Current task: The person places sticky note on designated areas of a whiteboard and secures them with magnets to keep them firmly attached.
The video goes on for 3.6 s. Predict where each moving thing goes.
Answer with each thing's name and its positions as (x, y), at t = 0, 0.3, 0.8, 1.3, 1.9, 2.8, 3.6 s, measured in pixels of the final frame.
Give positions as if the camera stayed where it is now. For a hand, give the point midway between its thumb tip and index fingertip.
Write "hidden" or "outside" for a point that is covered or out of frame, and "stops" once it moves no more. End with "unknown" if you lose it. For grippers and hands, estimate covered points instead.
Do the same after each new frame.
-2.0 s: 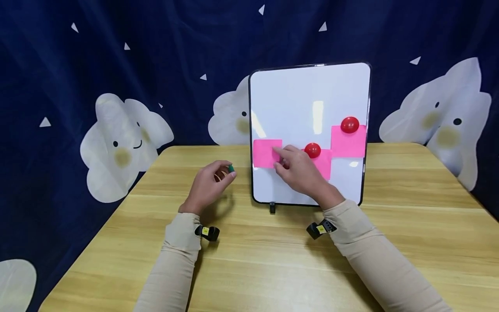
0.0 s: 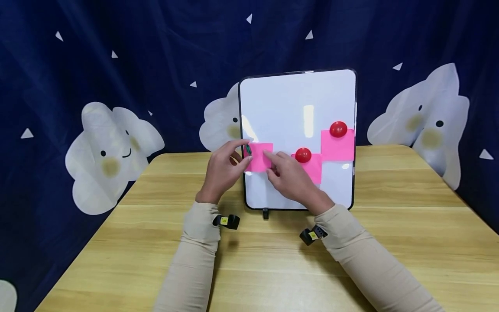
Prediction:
green round magnet: (248, 150) (249, 147) (251, 145) (256, 144) stops
left hand: (249, 150) (250, 146) (252, 143) (255, 143) (257, 144) (258, 144) (251, 142)

